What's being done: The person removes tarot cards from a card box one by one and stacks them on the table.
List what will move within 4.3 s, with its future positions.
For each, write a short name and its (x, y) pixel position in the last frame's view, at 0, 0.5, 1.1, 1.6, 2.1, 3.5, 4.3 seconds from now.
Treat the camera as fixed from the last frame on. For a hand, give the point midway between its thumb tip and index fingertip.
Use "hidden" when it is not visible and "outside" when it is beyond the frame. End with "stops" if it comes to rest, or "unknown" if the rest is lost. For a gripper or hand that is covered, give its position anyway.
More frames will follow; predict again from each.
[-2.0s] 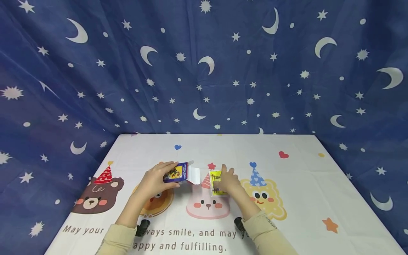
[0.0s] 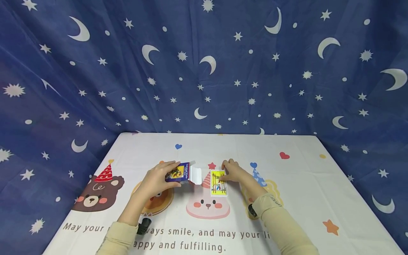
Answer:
purple tarot card box: (178, 172) (180, 174) (183, 175) (183, 173) (185, 171) stops
left hand: (180, 174) (181, 175) (184, 176) (185, 174) (186, 173) stops
right hand: (220, 174) (221, 166) (215, 166) (210, 166) (205, 167) (201, 172) (200, 174)

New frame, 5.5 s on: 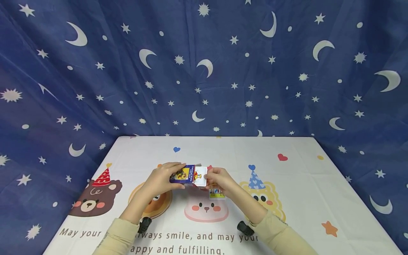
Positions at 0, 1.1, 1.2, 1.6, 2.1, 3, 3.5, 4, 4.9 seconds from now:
tarot card with blue-robed figure: (200, 176) (206, 174) (207, 174) (211, 179) (214, 182) (218, 181) (224, 188) (220, 185) (222, 190)
right hand: (204, 177) (217, 175) (219, 174) (222, 172) (224, 173) (224, 173) (228, 174) (225, 176) (226, 181)

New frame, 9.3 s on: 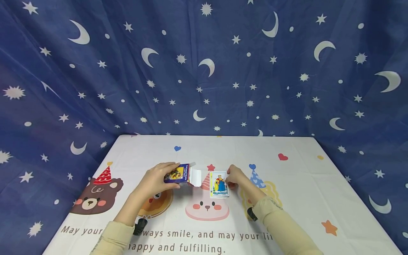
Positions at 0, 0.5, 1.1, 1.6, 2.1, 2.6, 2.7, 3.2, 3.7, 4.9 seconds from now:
right hand: (226, 178) (226, 178) (225, 177) (223, 177) (223, 177) (223, 177) (223, 177) (223, 176) (224, 175) (217, 176)

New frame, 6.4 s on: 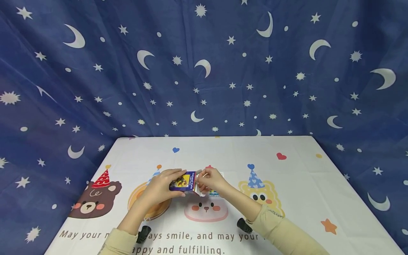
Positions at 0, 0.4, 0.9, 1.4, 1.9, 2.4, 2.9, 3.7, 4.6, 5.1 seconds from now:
purple tarot card box: (183, 181) (184, 180) (184, 181) (184, 180) (182, 181) (180, 180) (175, 179) stops
white tarot card with yellow coins: hidden hidden (198, 182) (199, 182) (200, 181) (201, 179) (202, 178) (210, 183) (226, 186) (226, 188)
right hand: (196, 180) (196, 180) (197, 182) (197, 182) (202, 180) (205, 178) (212, 175) (220, 174) (224, 172) (224, 174)

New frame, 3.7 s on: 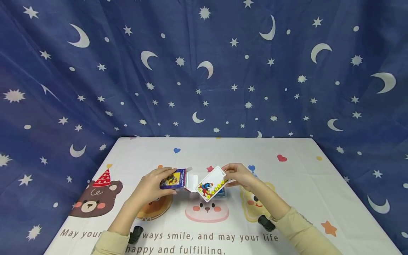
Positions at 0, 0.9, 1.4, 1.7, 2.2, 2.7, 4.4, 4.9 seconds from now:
white tarot card with yellow coins: (212, 183) (227, 187) (227, 188) (223, 186) (222, 183) (225, 184) (220, 181) (220, 183)

